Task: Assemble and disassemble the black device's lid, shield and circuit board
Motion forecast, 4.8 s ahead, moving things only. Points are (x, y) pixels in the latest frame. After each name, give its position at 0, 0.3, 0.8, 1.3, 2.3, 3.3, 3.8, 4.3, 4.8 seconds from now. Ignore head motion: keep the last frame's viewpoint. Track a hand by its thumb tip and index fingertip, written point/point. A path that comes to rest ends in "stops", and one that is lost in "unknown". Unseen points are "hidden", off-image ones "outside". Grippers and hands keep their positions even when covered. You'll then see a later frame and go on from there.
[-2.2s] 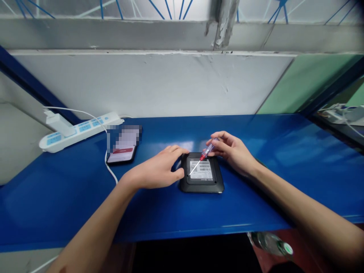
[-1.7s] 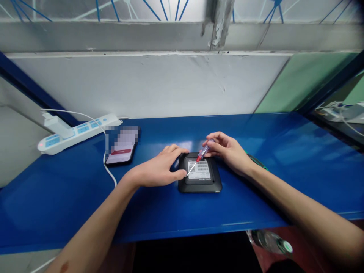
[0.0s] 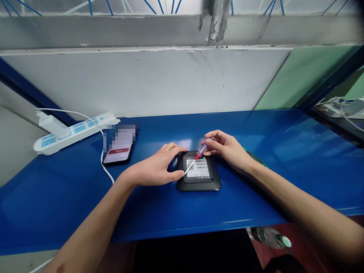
black square device with white label: (198, 171) (198, 171) (198, 171) (199, 170) (198, 170) (203, 167) (203, 167) (203, 165) (199, 157)
screwdriver with clear and red handle: (198, 155) (199, 154) (201, 151) (205, 145) (220, 137) (223, 134) (223, 134) (226, 133) (220, 142)
left hand: (183, 173)/(190, 152) (182, 174)/(188, 160) (184, 170)/(183, 171) (178, 172)/(182, 174) (192, 200)/(191, 150) (200, 190)/(196, 148) (199, 191)/(196, 149) (199, 189)/(194, 147) (195, 178)/(190, 143)
right hand: (205, 140)/(206, 138) (206, 139)/(208, 137) (208, 136)/(211, 135) (214, 131)/(216, 130) (226, 124)/(230, 117) (229, 121)/(228, 111) (226, 122)/(227, 112) (229, 121)/(236, 105) (220, 130)/(222, 117)

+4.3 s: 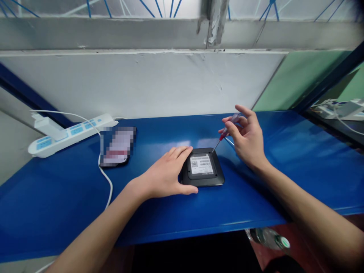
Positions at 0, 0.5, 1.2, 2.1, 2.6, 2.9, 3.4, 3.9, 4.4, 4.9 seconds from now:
black square device with white label: (202, 167) (198, 159) (202, 167) (202, 167) (202, 167) (202, 168) (202, 168) (198, 158) (199, 151) (199, 150)
screwdriver with clear and red handle: (224, 134) (218, 144) (221, 135) (221, 136) stops
left hand: (198, 191)/(193, 149) (194, 180)/(189, 145) (197, 192)/(195, 150) (197, 193)/(195, 150) (197, 192)/(196, 150) (198, 193)/(197, 151) (198, 193)/(196, 150) (194, 179)/(189, 142) (195, 169)/(193, 135) (195, 168)/(191, 136)
right hand: (227, 123)/(234, 107) (218, 131)/(221, 119) (224, 126)/(228, 112) (228, 123)/(227, 113) (223, 126)/(228, 110) (227, 124)/(228, 113) (225, 124)/(228, 111) (225, 124)/(226, 111) (228, 123)/(225, 113) (224, 125)/(229, 110)

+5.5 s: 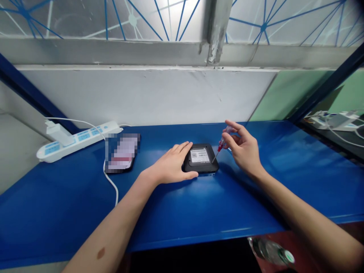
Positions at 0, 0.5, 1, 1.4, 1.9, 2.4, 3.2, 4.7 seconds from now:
screwdriver with clear and red handle: (221, 146) (221, 146) (221, 146) (222, 147) (221, 147) (221, 147) (222, 142) (207, 151)
left hand: (197, 175)/(192, 143) (197, 175)/(193, 144) (197, 175)/(193, 145) (198, 175)/(193, 145) (198, 175)/(193, 145) (198, 175)/(193, 145) (200, 176)/(194, 146) (203, 180)/(199, 148)
right hand: (224, 135)/(225, 122) (232, 132)/(227, 120) (228, 130)/(224, 124) (223, 135)/(224, 124) (228, 134)/(227, 119) (232, 132)/(227, 121) (229, 133)/(233, 120) (216, 141)/(215, 131)

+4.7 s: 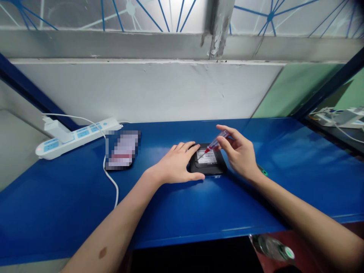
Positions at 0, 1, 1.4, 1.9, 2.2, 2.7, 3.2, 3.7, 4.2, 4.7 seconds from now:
screwdriver with clear and red handle: (209, 148) (209, 147) (208, 147) (209, 148) (209, 148) (210, 148) (227, 137) stops
right hand: (218, 138)/(217, 128) (223, 137)/(220, 125) (222, 137)/(219, 126) (218, 140)/(219, 122) (222, 138)/(220, 120) (219, 140)/(223, 120) (233, 127)/(239, 115) (229, 129)/(237, 118) (232, 127)/(237, 117) (235, 126)/(238, 116)

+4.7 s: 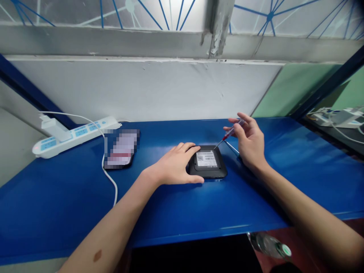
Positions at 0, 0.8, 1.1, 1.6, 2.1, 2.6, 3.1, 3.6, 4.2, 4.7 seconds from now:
screwdriver with clear and red handle: (226, 136) (227, 136) (226, 136) (226, 136) (227, 136) (230, 136) (225, 145) stops
right hand: (234, 125)/(237, 115) (232, 125)/(238, 119) (235, 124)/(236, 116) (235, 126)/(237, 116) (235, 126)/(238, 116) (237, 124)/(246, 112) (227, 131)/(230, 120) (234, 128)/(232, 120) stops

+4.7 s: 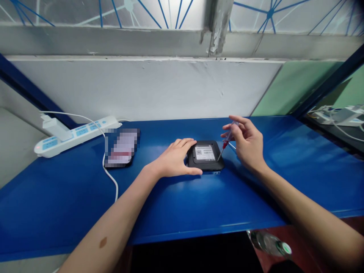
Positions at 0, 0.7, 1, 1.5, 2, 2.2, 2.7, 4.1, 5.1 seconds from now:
screwdriver with clear and red handle: (226, 143) (227, 144) (227, 144) (226, 144) (226, 144) (226, 144) (212, 148) stops
left hand: (202, 174)/(199, 142) (202, 174)/(199, 142) (203, 175)/(198, 142) (202, 175)/(197, 143) (203, 174)/(198, 142) (202, 174)/(198, 142) (208, 181)/(202, 146) stops
right hand: (232, 126)/(230, 119) (235, 124)/(228, 120) (227, 127)/(228, 119) (229, 126)/(228, 122) (230, 125)/(228, 121) (228, 128)/(228, 118) (218, 136)/(221, 125) (216, 137)/(216, 126) (217, 137)/(218, 127)

